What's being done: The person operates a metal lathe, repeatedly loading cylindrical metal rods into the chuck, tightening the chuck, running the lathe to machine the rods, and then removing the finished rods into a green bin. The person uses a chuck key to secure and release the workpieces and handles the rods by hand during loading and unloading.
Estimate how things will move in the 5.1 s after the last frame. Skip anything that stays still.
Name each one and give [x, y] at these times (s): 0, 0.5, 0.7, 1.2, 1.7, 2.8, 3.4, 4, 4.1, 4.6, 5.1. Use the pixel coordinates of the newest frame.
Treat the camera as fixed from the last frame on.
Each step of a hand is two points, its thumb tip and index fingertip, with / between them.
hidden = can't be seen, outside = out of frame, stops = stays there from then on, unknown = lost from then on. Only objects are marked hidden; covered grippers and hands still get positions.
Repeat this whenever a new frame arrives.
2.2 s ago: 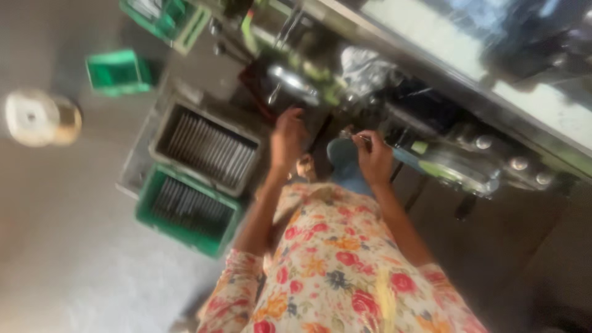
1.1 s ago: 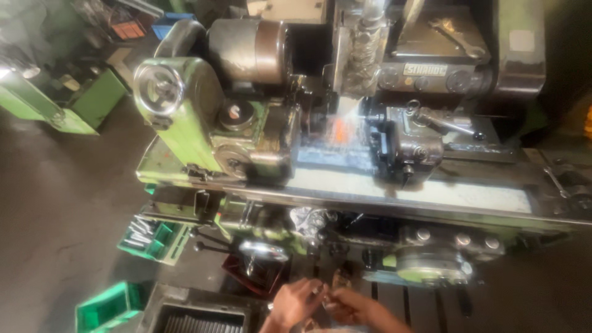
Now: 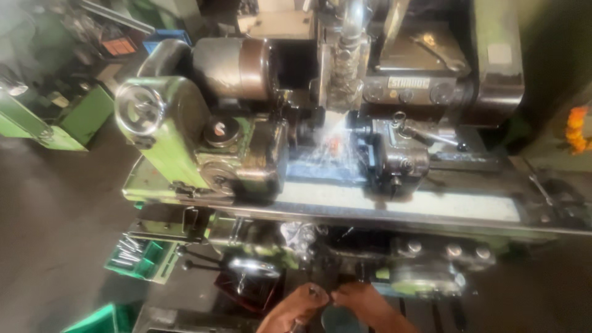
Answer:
steel rod: hidden hidden hidden hidden hidden hidden [345, 122] [345, 122] [347, 123] [351, 139] [348, 141]
steel rod: hidden [316, 301] [320, 294] [310, 285] [314, 234] [347, 178] [338, 170] [354, 139] [352, 140] [348, 142] [344, 141]
small metal clamp collar: [316, 295] [305, 263] [307, 254] [315, 245] [317, 221] [350, 160] [332, 143] hidden hidden hidden [329, 131]
small metal chuck key: hidden [342, 250] [340, 243] [337, 267] [342, 226] [377, 163] hidden hidden hidden hidden hidden
left hand: [324, 297]/[322, 300] [314, 261]/[314, 269] [314, 250]/[318, 256] [320, 243]/[312, 262] [326, 220]/[321, 233] [363, 158]/[367, 170] [343, 144]/[349, 154] [348, 124]/[348, 114] [345, 126]/[347, 118] [350, 132]/[348, 117] [332, 121]/[333, 122]
right hand: [338, 305]/[336, 300] [348, 245]/[358, 254] [347, 236]/[350, 234] [335, 257]/[333, 245] [347, 229]/[342, 218] [369, 159]/[382, 172] [447, 129]/[457, 132] [454, 142]/[463, 141] [452, 143]/[460, 145] [458, 143]/[466, 145] [460, 143]/[463, 142]

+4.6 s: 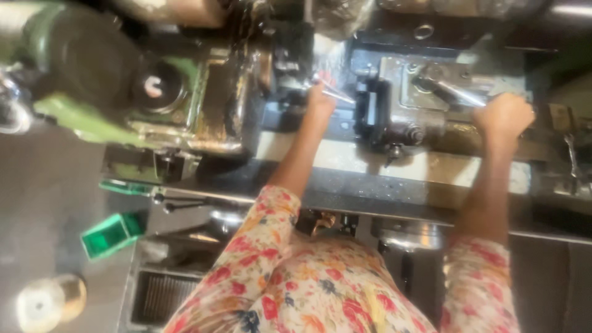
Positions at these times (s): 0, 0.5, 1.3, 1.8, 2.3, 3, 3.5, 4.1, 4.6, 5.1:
tailstock lever with black knob: [462, 94] [463, 94] [460, 91] [463, 91] [447, 103] [458, 102] stops
steel rod: [335, 93] [332, 94] [322, 87] [325, 80] [322, 79] [319, 95] [256, 154] [239, 236] [241, 259] [252, 268]
steel rod: [335, 89] [330, 86] [320, 79] [328, 72] [326, 71] [325, 71] [325, 71] hidden hidden hidden
small metal clamp collar: hidden [306, 79] [297, 72] [299, 67] [297, 68] [295, 66] hidden hidden hidden hidden
small metal clamp collar: hidden hidden hidden hidden hidden hidden [257, 151] [238, 234] [238, 259] [234, 248]
left hand: [335, 82]/[334, 58] [311, 64]/[313, 63] [301, 58]/[303, 63] [305, 60]/[306, 58] [323, 67]/[315, 61] [310, 60]/[304, 49] [269, 158]/[265, 155] [251, 225]/[253, 227] [251, 245]/[245, 248] [233, 235]/[245, 236]
right hand: [482, 107]/[494, 109] [487, 106]/[490, 105] [488, 106]/[489, 103] [490, 106]/[492, 100] [466, 127]/[478, 126] [525, 210]/[531, 223] [392, 199]/[392, 203] [283, 218]/[279, 225] [279, 235]/[276, 247] [233, 254]/[241, 245]

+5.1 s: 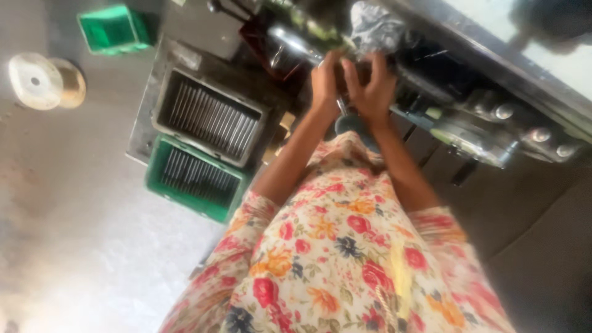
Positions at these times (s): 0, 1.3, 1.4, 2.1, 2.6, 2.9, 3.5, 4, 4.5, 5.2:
steel rod: hidden hidden hidden hidden hidden hidden hidden [366, 98] [356, 121] [394, 97]
small metal clamp collar: [342, 63] [378, 110] [388, 111] [392, 112] [355, 95] [376, 91] [368, 88] [372, 93] [375, 83] [429, 55]
small metal chuck key: hidden hidden hidden hidden [369, 98] hidden hidden hidden [390, 120] [450, 69]
left hand: [333, 50]/[344, 58] [217, 143]/[209, 125] [207, 154]/[193, 142] [209, 155]/[202, 149] [276, 88]/[282, 79] [355, 79]/[358, 72] [362, 82]/[362, 79] [382, 98]/[379, 89] [388, 87]/[384, 86] [444, 61]/[440, 64]
right hand: [349, 66]/[359, 60] [384, 115]/[387, 113] [397, 116]/[400, 114] [402, 121]/[405, 120] [365, 98]/[369, 96] [371, 90]/[371, 85] [389, 96]/[389, 93] [393, 105]/[384, 111] [401, 104]/[406, 93] [456, 74]/[460, 58]

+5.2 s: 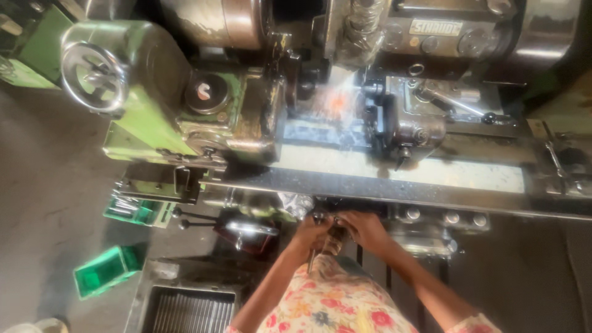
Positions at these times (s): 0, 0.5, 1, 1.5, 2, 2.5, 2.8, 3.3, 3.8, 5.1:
steel rod: hidden hidden hidden hidden hidden hidden hidden [350, 79] [351, 78] [352, 99]
steel rod: [312, 255] [326, 232] [333, 216] [343, 185] [349, 171] [342, 180] [336, 152] [354, 112] [360, 90] [349, 93]
small metal clamp collar: [319, 218] [330, 209] [338, 194] [348, 164] [354, 153] [352, 144] [342, 117] hidden hidden hidden
small metal chuck key: [337, 222] [346, 214] [363, 197] [380, 172] [381, 164] [426, 165] hidden hidden hidden hidden
left hand: [330, 218]/[331, 220] [344, 214]/[346, 217] [357, 193]/[356, 206] [366, 166]/[361, 178] [370, 156]/[361, 169] [363, 143]/[354, 159] [356, 119]/[350, 128] [350, 82]/[349, 84] [352, 82]/[350, 72] [343, 82]/[339, 80]
right hand: [342, 223]/[338, 213] [357, 223]/[348, 220] [373, 193]/[362, 185] [379, 164]/[399, 168] [387, 157]/[397, 162] [431, 164]/[438, 175] [487, 104]/[490, 114] [489, 111]/[491, 115] [471, 114]/[483, 113] [482, 113]/[490, 113]

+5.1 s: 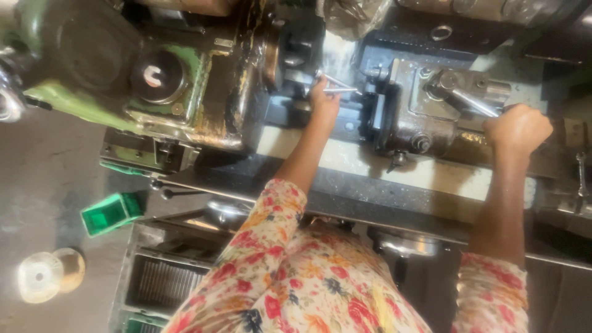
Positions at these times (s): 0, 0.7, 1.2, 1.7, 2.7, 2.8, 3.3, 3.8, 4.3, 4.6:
tailstock lever with black knob: [474, 102] [471, 104] [466, 111] [455, 116] [463, 121] stops
steel rod: [339, 91] [331, 79] [328, 78] [328, 79] [148, 151] [113, 189] [213, 227] [247, 250] [239, 254] [231, 240]
steel rod: [337, 81] [330, 72] [326, 70] [329, 71] [327, 76] [327, 76] [327, 76] hidden hidden hidden
small metal clamp collar: hidden hidden hidden hidden [149, 148] [113, 185] [211, 225] [246, 252] [237, 256] [247, 239]
small metal chuck key: hidden hidden hidden hidden hidden hidden [283, 253] [274, 265] [272, 271] hidden
left hand: [328, 69]/[325, 64] [321, 59]/[319, 54] [321, 57]/[320, 55] [307, 61]/[308, 59] [168, 144]/[170, 139] [133, 177]/[130, 175] [227, 214]/[231, 215] [259, 239]/[250, 243] [250, 244]/[245, 247] [239, 228]/[245, 230]
right hand: [497, 125]/[507, 126] [494, 126]/[505, 127] [487, 132]/[497, 134] [470, 146]/[480, 147] [382, 210]/[388, 206] [376, 209]/[384, 203] [279, 223]/[277, 216] [273, 232]/[275, 243] [275, 233]/[272, 234] [251, 235]/[259, 238]

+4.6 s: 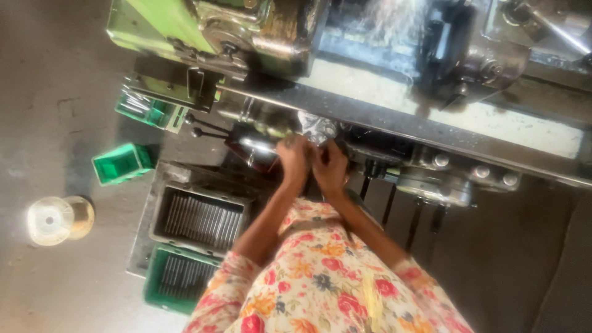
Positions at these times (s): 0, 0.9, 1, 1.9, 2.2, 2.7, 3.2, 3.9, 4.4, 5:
steel rod: [294, 148] [218, 229] [220, 216] hidden hidden hidden hidden hidden hidden hidden
steel rod: hidden hidden hidden hidden hidden [220, 243] [256, 213] [324, 158] [327, 171] [330, 185]
small metal clamp collar: [313, 146] [403, 197] [396, 201] [395, 189] [395, 185] [378, 190] [359, 177] [329, 156] [330, 153] [331, 150]
left hand: [304, 137]/[309, 140] [225, 209]/[217, 197] [222, 213]/[221, 196] [217, 261]/[198, 252] [214, 261]/[196, 251] [227, 244]/[222, 240] [333, 144]/[325, 128] [330, 157]/[322, 143] [339, 149]/[335, 141] [340, 150]/[344, 150]
right hand: [314, 145]/[321, 150] [404, 195]/[406, 193] [399, 202]/[399, 200] [394, 193]/[395, 191] [387, 187]/[391, 184] [373, 190]/[377, 188] [345, 143]/[346, 143] [332, 152]/[330, 153] [340, 161]/[344, 168] [353, 154]/[355, 150]

